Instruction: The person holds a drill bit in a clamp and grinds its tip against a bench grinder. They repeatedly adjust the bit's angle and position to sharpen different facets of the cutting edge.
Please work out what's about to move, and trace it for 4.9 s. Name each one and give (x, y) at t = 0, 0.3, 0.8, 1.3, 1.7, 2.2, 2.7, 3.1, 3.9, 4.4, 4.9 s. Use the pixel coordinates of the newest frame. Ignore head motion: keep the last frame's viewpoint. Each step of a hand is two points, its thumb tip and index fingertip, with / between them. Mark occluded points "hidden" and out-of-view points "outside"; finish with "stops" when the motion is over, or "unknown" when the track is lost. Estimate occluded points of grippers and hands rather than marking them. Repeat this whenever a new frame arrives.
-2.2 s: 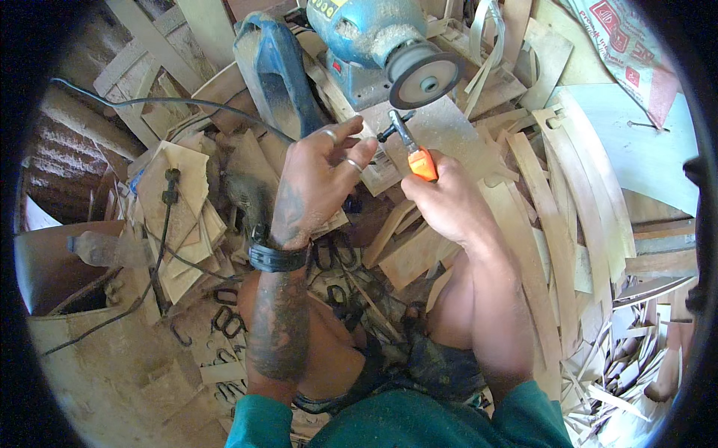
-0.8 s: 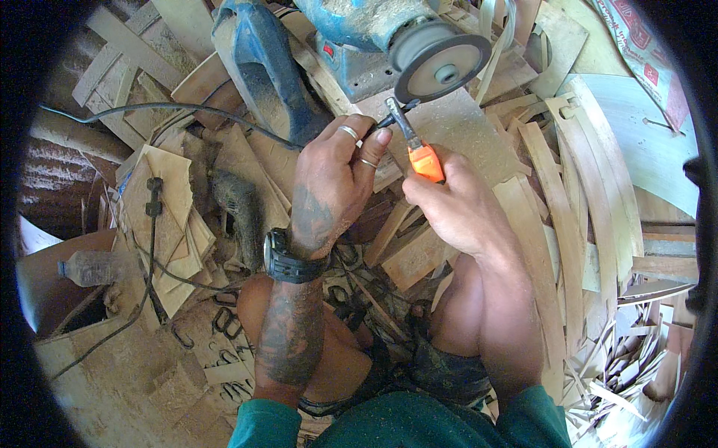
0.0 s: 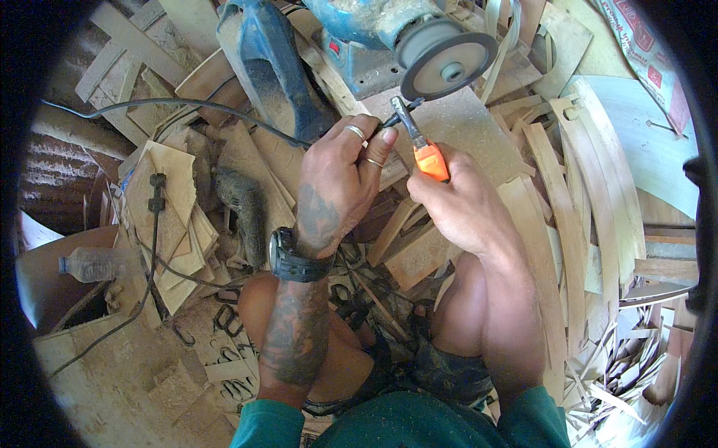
left hand: (393, 134)/(378, 133) (393, 133)/(376, 133) (392, 133)/(377, 135) (392, 132)/(377, 134) (385, 130)/(379, 127) (380, 128)/(379, 122) (388, 138)/(383, 134) (383, 131)/(381, 128) (382, 133)/(375, 127) (382, 133)/(375, 126) (374, 139)/(372, 129)
right hand: (416, 178)/(422, 181) (413, 177)/(420, 179) (417, 178)/(421, 179) (416, 176)/(422, 179) (417, 177)/(422, 178) (418, 179)/(423, 180) (424, 185)/(429, 175) (419, 174)/(428, 165) stops

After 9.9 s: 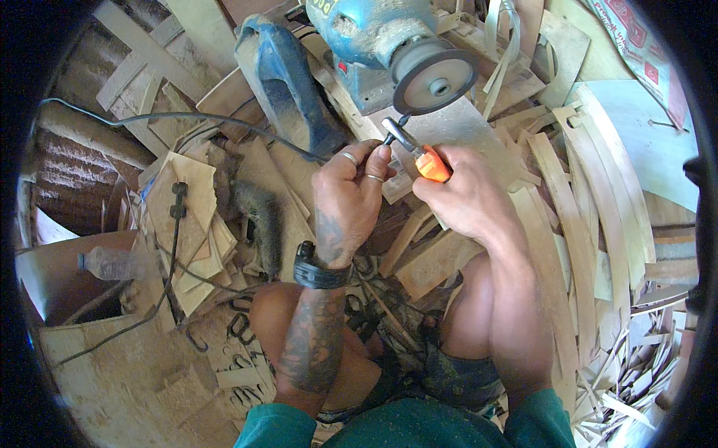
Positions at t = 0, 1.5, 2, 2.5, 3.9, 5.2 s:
left hand: (385, 149)/(384, 149) (395, 150)/(382, 144) (395, 152)/(384, 146) (394, 149)/(389, 162) (394, 148)/(390, 157) (389, 146)/(393, 168)

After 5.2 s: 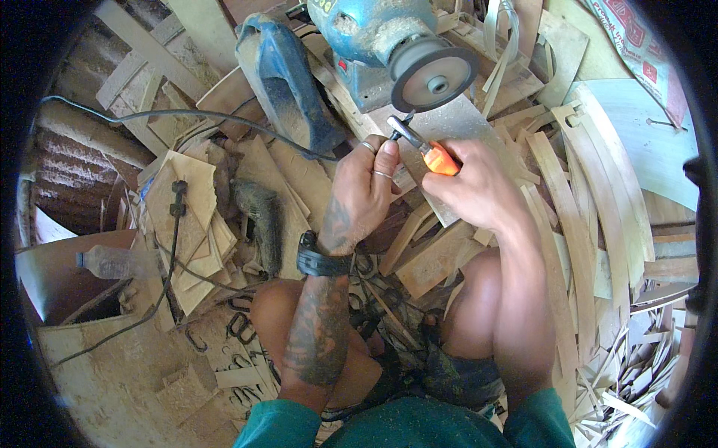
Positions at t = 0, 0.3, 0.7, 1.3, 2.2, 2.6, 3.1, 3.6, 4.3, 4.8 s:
left hand: (390, 143)/(394, 166) (390, 140)/(388, 161) (391, 143)/(386, 156) (391, 142)/(386, 157) (392, 141)/(384, 157) (393, 140)/(390, 155) (393, 146)/(385, 145) (391, 142)/(379, 137) (395, 143)/(383, 142) (399, 145)/(388, 147)

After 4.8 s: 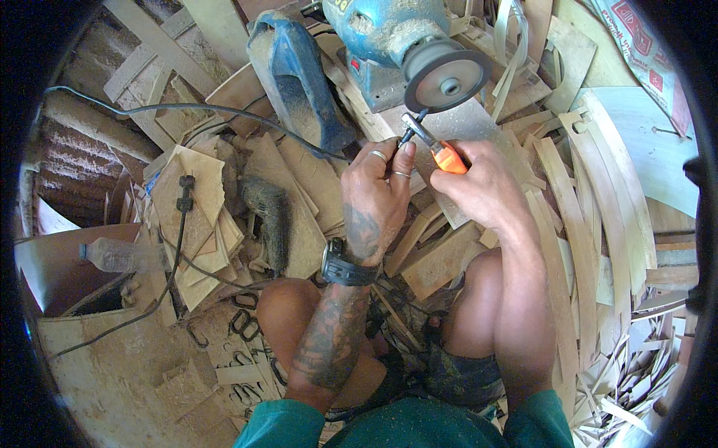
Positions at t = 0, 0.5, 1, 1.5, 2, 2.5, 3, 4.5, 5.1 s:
left hand: (411, 146)/(400, 148) (409, 150)/(400, 157) (395, 139)/(403, 173) (397, 134)/(405, 168) (398, 133)/(407, 149) (407, 142)/(405, 140) (413, 142)/(405, 139) (416, 146)/(407, 147) (414, 144)/(406, 147)

